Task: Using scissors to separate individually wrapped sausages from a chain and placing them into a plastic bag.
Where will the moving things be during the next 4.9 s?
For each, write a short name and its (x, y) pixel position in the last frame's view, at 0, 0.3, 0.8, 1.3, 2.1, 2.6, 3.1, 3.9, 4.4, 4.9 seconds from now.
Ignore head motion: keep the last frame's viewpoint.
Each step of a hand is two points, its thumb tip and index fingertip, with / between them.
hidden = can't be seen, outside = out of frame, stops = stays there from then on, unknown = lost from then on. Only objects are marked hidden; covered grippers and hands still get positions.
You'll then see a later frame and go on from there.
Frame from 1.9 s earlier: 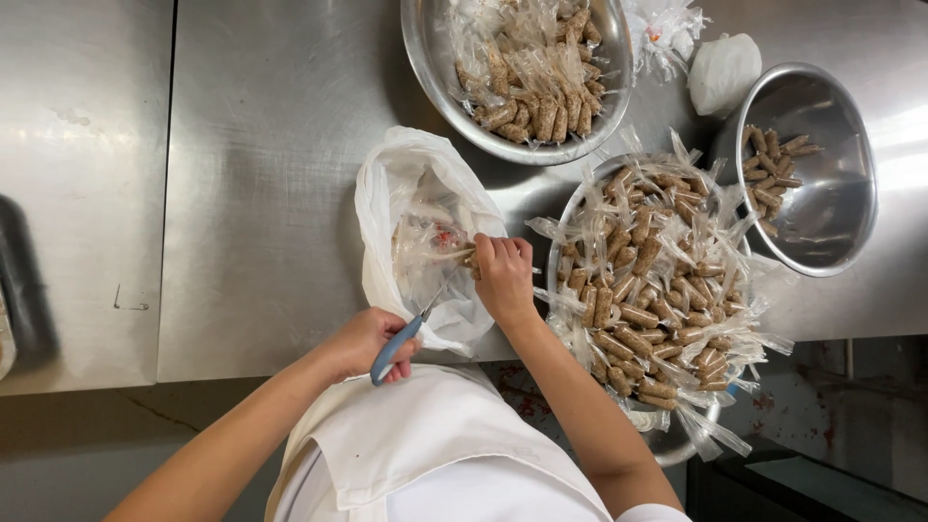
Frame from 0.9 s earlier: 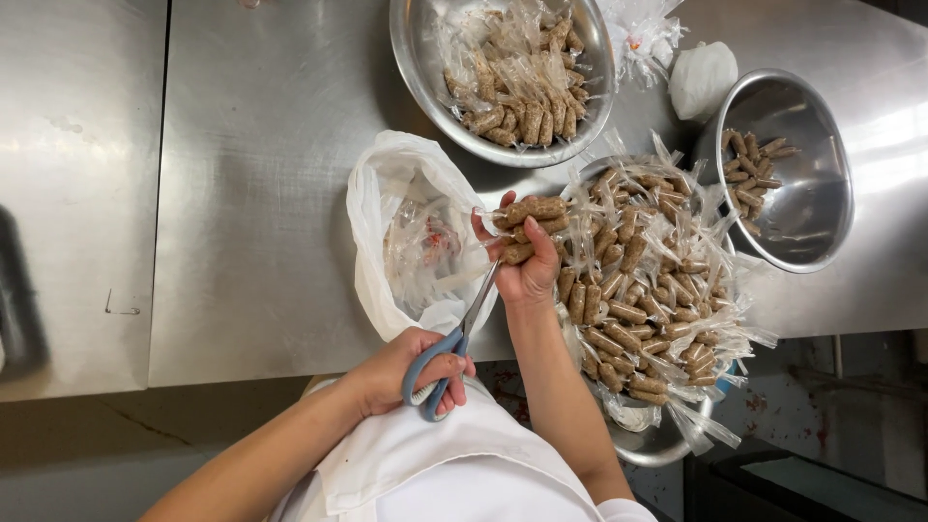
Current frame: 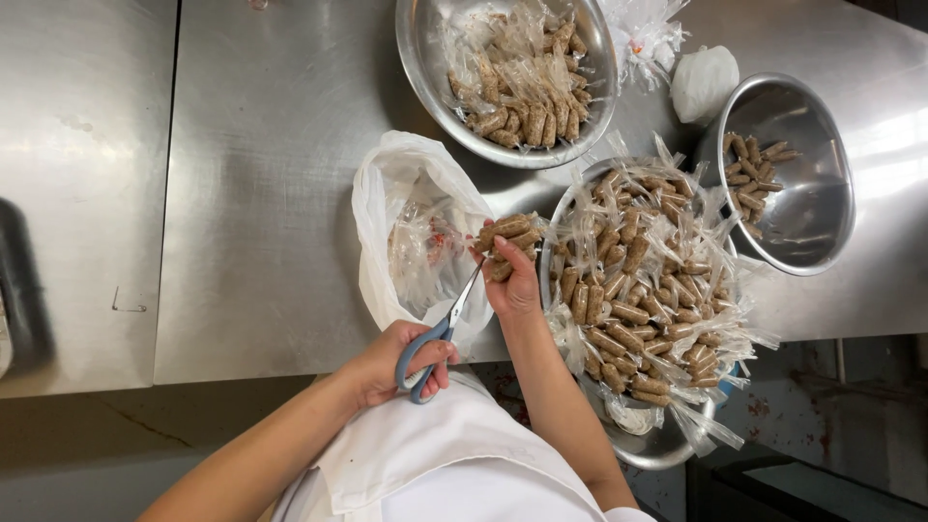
blue-handled scissors: (444, 328) (438, 319) (439, 320) (414, 316) (477, 304) (490, 307) (481, 301) (499, 314) (430, 320) (425, 326)
bunch of wrapped sausages: (506, 244) (500, 250) (500, 251) (876, 171) hidden hidden hidden hidden hidden hidden
bunch of wrapped sausages: hidden hidden hidden hidden (672, 281) (697, 281) (702, 253) (597, 218) (502, 255) (492, 264)
left hand: (454, 348)/(453, 362) (449, 341)/(449, 357) (447, 343)/(443, 357) (424, 334)/(426, 348) (488, 322)/(486, 333) (501, 323)/(499, 334) (497, 316)/(494, 326) (497, 350)/(483, 348) (432, 354)/(425, 355) (423, 360)/(420, 357)
right hand: (497, 241)/(507, 222) (487, 248)/(501, 231) (486, 252)/(502, 239) (805, 221)/(843, 232) (683, 306)/(673, 276) (702, 302)/(702, 290) (708, 269)/(706, 250) (592, 250)/(589, 206) (513, 275)/(498, 251) (505, 285)/(489, 261)

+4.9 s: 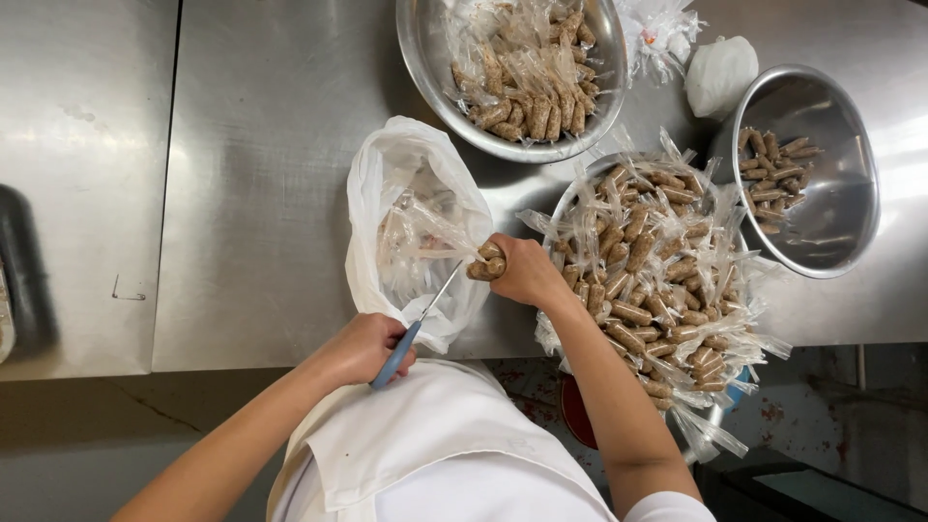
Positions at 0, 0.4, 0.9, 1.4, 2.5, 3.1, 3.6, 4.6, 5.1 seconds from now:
blue-handled scissors: (416, 325) (414, 324) (410, 330) (406, 319) (453, 325) (448, 325) (446, 325) (448, 317) (444, 313)
bunch of wrapped sausages: (487, 262) (483, 260) (472, 261) (465, 274) (512, 227) (507, 230) (507, 234) (502, 245) (501, 247)
left hand: (413, 360)/(411, 356) (407, 362)/(406, 354) (406, 364)/(400, 356) (402, 355)/(403, 349) (465, 346)/(463, 359) (462, 351)/(461, 363) (458, 349)/(457, 362) (461, 336)/(462, 352) (454, 333)/(459, 349)
right hand: (500, 285)/(485, 260) (493, 287)/(482, 261) (485, 288)/(472, 263) (485, 293)/(472, 271) (503, 221)/(503, 209) (495, 225)/(496, 211) (494, 230)/(501, 218) (484, 234)/(496, 220) (485, 243)/(499, 232)

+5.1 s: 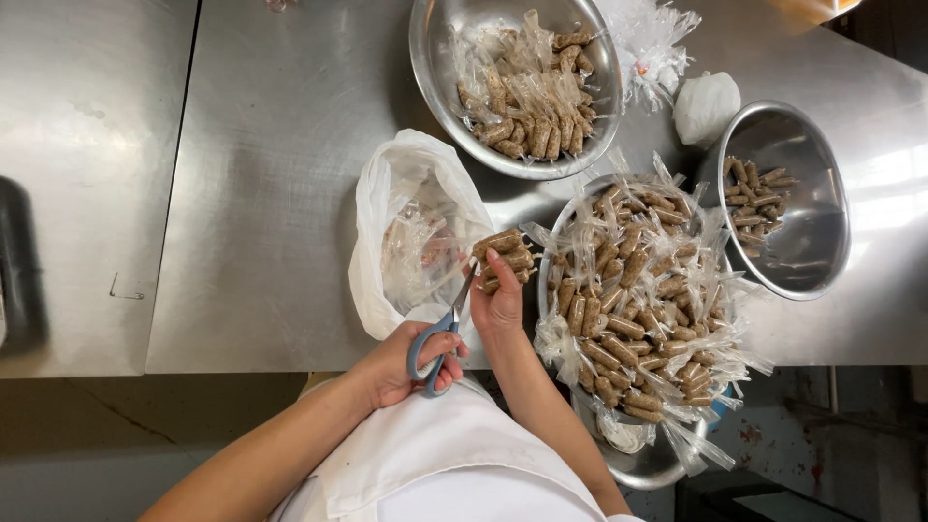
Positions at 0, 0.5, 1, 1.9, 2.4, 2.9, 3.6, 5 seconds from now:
blue-handled scissors: (451, 319) (454, 322) (441, 310) (476, 294) (508, 306) (523, 315) (519, 308) (416, 333)
bunch of wrapped sausages: (503, 258) (511, 260) (549, 251) hidden hidden hidden hidden hidden
bunch of wrapped sausages: hidden hidden hidden (647, 315) (744, 373) (743, 373) (747, 292) (488, 276)
left hand: (461, 338)/(464, 355) (461, 344)/(467, 358) (450, 332)/(453, 346) (483, 311)/(484, 326) (516, 325)/(514, 338) (532, 332)/(529, 343) (529, 325)/(526, 335) (413, 369)/(402, 370)
right hand: (488, 253)/(501, 244) (497, 251)/(513, 240) (554, 246)/(565, 238) (647, 337)/(649, 317) (754, 384)/(748, 366) (740, 370)/(736, 372) (731, 293)/(747, 292) (480, 305)/(481, 271)

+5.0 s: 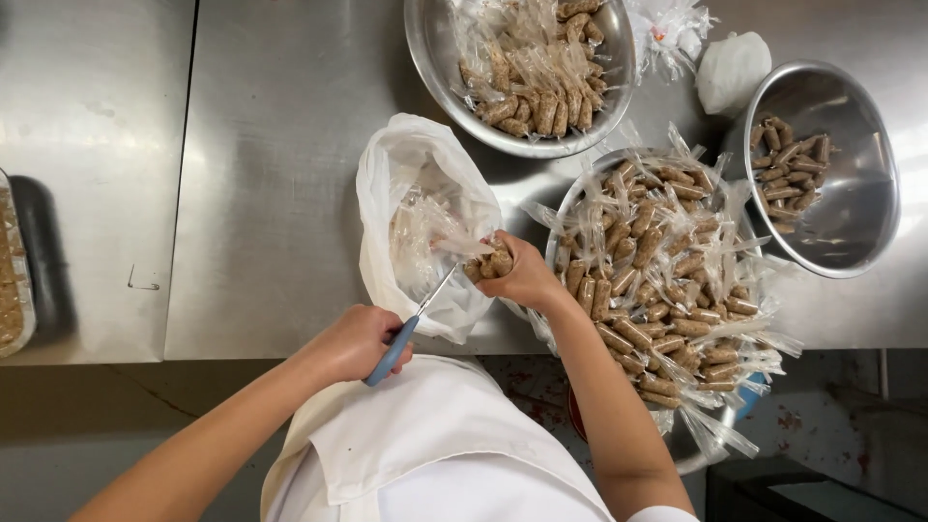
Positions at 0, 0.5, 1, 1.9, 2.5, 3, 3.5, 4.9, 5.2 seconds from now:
blue-handled scissors: (413, 320) (411, 320) (409, 326) (427, 311) (457, 314) (453, 317) (448, 307) (465, 305) (482, 304)
bunch of wrapped sausages: (487, 261) (477, 269) (479, 266) (508, 228) (516, 216) (518, 220) (513, 230) hidden hidden
left hand: (411, 356)/(400, 357) (405, 355)/(396, 358) (403, 361)/(396, 360) (433, 345)/(436, 354) (469, 338)/(467, 353) (464, 340)/(462, 357) (459, 330)/(461, 343) (473, 325)/(474, 337) (488, 324)/(491, 336)
right hand: (479, 291)/(480, 256) (469, 296)/(470, 267) (476, 295)/(474, 271) (492, 227)/(505, 218) (518, 203)/(511, 195) (520, 205)/(513, 200) (511, 217)/(510, 209) (675, 241)/(675, 229) (761, 355)/(754, 358)

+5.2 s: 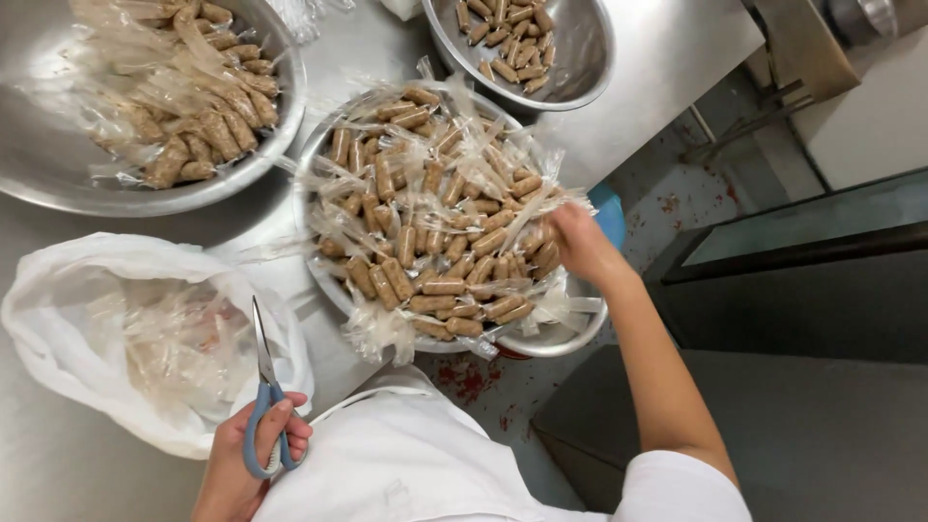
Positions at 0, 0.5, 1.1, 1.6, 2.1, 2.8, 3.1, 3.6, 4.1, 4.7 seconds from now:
blue-handled scissors: (268, 384) (321, 355) (324, 340) (311, 334) (273, 354) (236, 412) (219, 431) (207, 447) stops
bunch of wrapped sausages: (548, 232) (553, 235) (579, 148) (526, 107) (437, 123) (262, 279) (255, 314) (267, 318) (267, 327) (266, 334)
left hand: (286, 399)/(305, 402) (340, 361)/(351, 370) (345, 348)/(356, 355) (332, 344)/(345, 349) (297, 360)/(311, 365) (257, 448)/(247, 442) (242, 466)/(233, 470) (227, 488)/(226, 486) (228, 481)/(233, 482) (227, 476)/(234, 473)
right hand: (550, 230)/(548, 235) (559, 232)/(545, 234) (566, 163)/(570, 147) (508, 126)/(510, 99) (456, 136)/(431, 102) (266, 320)/(239, 280) (276, 325)/(231, 306) (283, 312)/(253, 304) (279, 317)/(257, 316) (276, 323)/(255, 322)

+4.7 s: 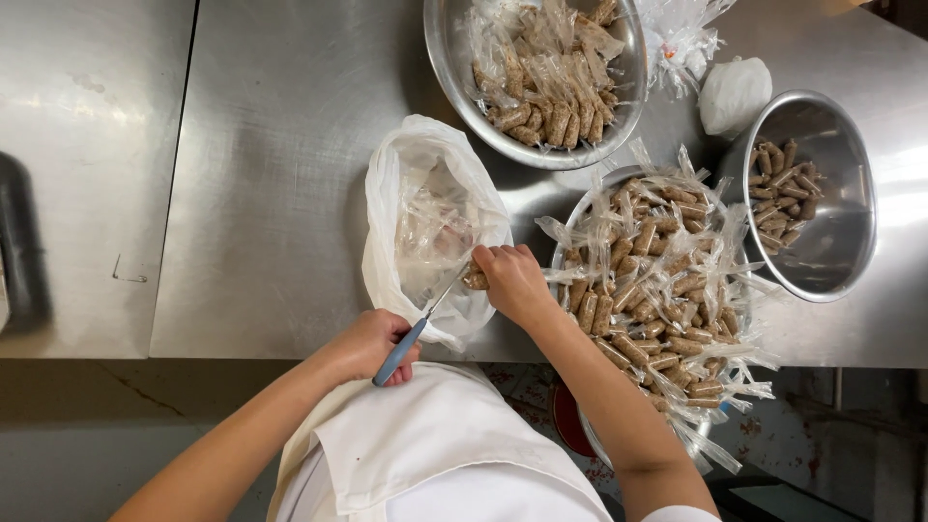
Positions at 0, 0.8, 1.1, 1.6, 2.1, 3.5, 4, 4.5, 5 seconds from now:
blue-handled scissors: (423, 320) (439, 314) (478, 336) (467, 323) (463, 311) (424, 313) (493, 312) (522, 316) (531, 317)
bunch of wrapped sausages: (477, 276) (540, 212) (548, 210) (526, 226) (525, 228) (892, 172) hidden hidden hidden
left hand: (424, 355)/(418, 355) (450, 351)/(451, 357) (489, 368)/(486, 381) (478, 352)/(481, 365) (471, 342)/(472, 354) (434, 336)/(440, 348) (503, 333)/(500, 342) (534, 337)/(529, 345) (544, 335)/(539, 342)
right hand: (492, 274)/(483, 263) (517, 222)/(527, 213) (546, 201)/(543, 189) (518, 217)/(523, 203) (516, 222)/(517, 207) (731, 289)/(734, 268) (736, 340)/(736, 320) (740, 330)/(745, 311) (725, 321)/(742, 320)

